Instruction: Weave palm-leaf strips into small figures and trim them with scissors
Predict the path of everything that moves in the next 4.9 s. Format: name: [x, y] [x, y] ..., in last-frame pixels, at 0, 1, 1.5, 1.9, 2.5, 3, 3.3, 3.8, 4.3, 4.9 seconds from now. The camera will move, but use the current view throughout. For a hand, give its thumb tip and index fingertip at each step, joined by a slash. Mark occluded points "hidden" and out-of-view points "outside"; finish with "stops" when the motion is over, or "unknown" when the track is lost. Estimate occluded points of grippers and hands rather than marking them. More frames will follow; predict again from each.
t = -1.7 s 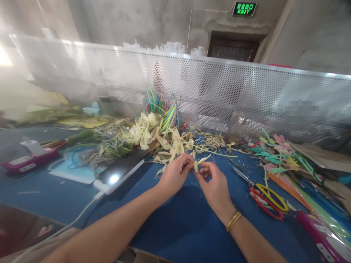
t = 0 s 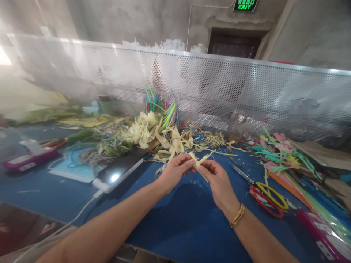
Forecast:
pale crossed palm-leaf strips: [197, 164] [199, 181] [203, 184] [197, 168] [195, 166] [192, 160] [205, 159] [200, 182] [196, 171] [196, 174]
left hand: [196, 160]/[196, 166] [204, 173]/[198, 187] [206, 187]/[204, 191] [202, 172]/[197, 169] [200, 170]/[197, 170] [196, 161]/[192, 161] [190, 159]/[195, 160] [203, 187]/[204, 182] [199, 165]/[200, 168] [200, 176]/[198, 174]
right hand: [199, 167]/[200, 165] [200, 168]/[200, 169] [205, 163]/[206, 165] [208, 159]/[205, 159] [205, 163]/[205, 164] [209, 159]/[205, 157] [213, 159]/[214, 158] [201, 171]/[201, 161] [202, 164]/[203, 162] [206, 162]/[206, 165]

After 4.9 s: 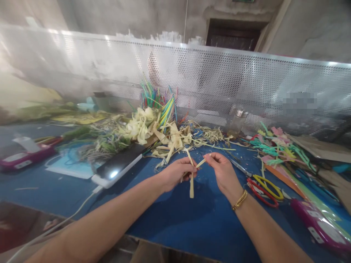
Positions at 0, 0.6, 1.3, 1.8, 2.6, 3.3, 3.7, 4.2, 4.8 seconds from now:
pale crossed palm-leaf strips: [195, 168] [193, 156] [191, 159] [198, 179] [193, 154] [194, 155] [197, 160] stops
left hand: [198, 171]/[197, 168] [193, 155]/[194, 153] [195, 161]/[195, 157] [204, 176]/[202, 181] [192, 158]/[195, 153] [191, 155]/[191, 153] [198, 161]/[198, 153] [196, 162]/[196, 161] [199, 162]/[199, 157]
right hand: [204, 156]/[205, 159] [203, 157]/[200, 159] [202, 160]/[201, 162] [198, 164]/[200, 170] [206, 155]/[205, 150] [203, 159]/[204, 159] [200, 162]/[199, 163] [198, 164]/[197, 167] [201, 162]/[200, 160]

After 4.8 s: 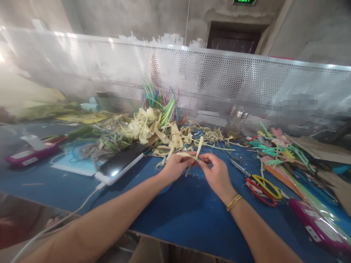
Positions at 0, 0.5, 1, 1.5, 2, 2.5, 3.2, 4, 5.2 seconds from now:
pale crossed palm-leaf strips: [196, 159] [193, 159] [196, 163] [196, 166] [194, 155] [195, 163] [199, 158] [198, 161] [191, 155]
left hand: [198, 161]/[199, 156] [198, 162]/[195, 158] [201, 168]/[199, 163] [200, 167]/[199, 166] [194, 155]/[195, 150] [197, 158]/[197, 163] [195, 157]/[198, 160] [197, 161]/[199, 162] [188, 159]/[193, 152]
right hand: [201, 161]/[200, 159] [199, 162]/[198, 167] [202, 159]/[201, 158] [204, 157]/[206, 161] [204, 157]/[205, 156] [199, 160]/[198, 161] [207, 154]/[208, 155] [203, 157]/[202, 156] [203, 159]/[201, 153]

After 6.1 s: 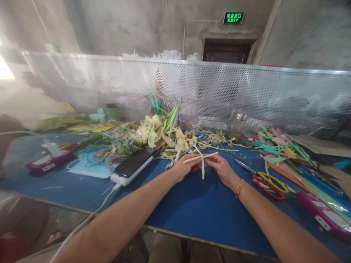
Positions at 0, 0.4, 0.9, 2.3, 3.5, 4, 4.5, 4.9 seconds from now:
left hand: [204, 158]/[205, 161] [203, 157]/[204, 154] [203, 155]/[203, 155] [194, 149]/[193, 155] [206, 158]/[206, 155] [205, 157]/[203, 155] [207, 161]/[202, 160] [207, 162]/[201, 162]
right hand: [206, 162]/[204, 157] [210, 156]/[210, 155] [217, 150]/[213, 154] [209, 155]/[210, 154] [206, 159]/[205, 158] [205, 161]/[204, 161] [203, 164]/[201, 168] [202, 166]/[202, 172]

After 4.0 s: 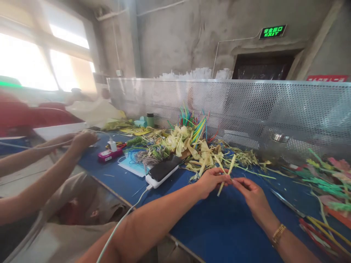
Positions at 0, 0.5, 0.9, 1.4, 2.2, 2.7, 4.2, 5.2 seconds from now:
pale crossed palm-leaf strips: [228, 176] [225, 179] [224, 180] [223, 179] [226, 179] [229, 182] [229, 174] [230, 186]
left hand: [233, 178]/[231, 175] [235, 183]/[229, 180] [235, 184]/[227, 182] [232, 180]/[225, 180] [231, 177]/[228, 178] [235, 181]/[230, 185] [231, 173]/[232, 173] [236, 186]/[233, 186]
right hand: [232, 182]/[230, 182] [229, 185]/[226, 188] [228, 187]/[228, 194] [228, 186]/[228, 195] [229, 185]/[228, 193] [235, 179]/[232, 179] [239, 177]/[240, 177] [235, 182]/[235, 186]

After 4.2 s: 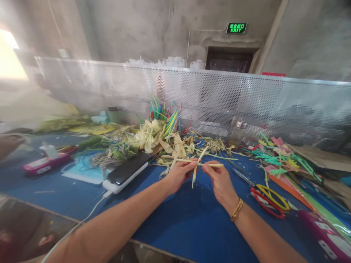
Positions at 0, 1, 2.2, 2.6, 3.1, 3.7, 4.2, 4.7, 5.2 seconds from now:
pale crossed palm-leaf strips: [197, 164] [198, 175] [199, 163] [192, 158] [190, 159] [187, 157] [193, 160] [200, 166] [196, 166]
left hand: [198, 163]/[200, 162] [202, 174]/[201, 174] [198, 163]/[200, 162] [195, 160]/[194, 157] [194, 160]/[191, 157] [191, 156]/[188, 154] [194, 160]/[195, 158] [202, 171]/[201, 170] [201, 169]/[199, 168]
right hand: [205, 165]/[207, 164] [201, 171]/[202, 174] [208, 166]/[208, 164] [207, 164]/[206, 163] [202, 169]/[201, 175] [199, 171]/[198, 177] [209, 162]/[205, 164] [204, 165]/[202, 164] [200, 168]/[201, 172]

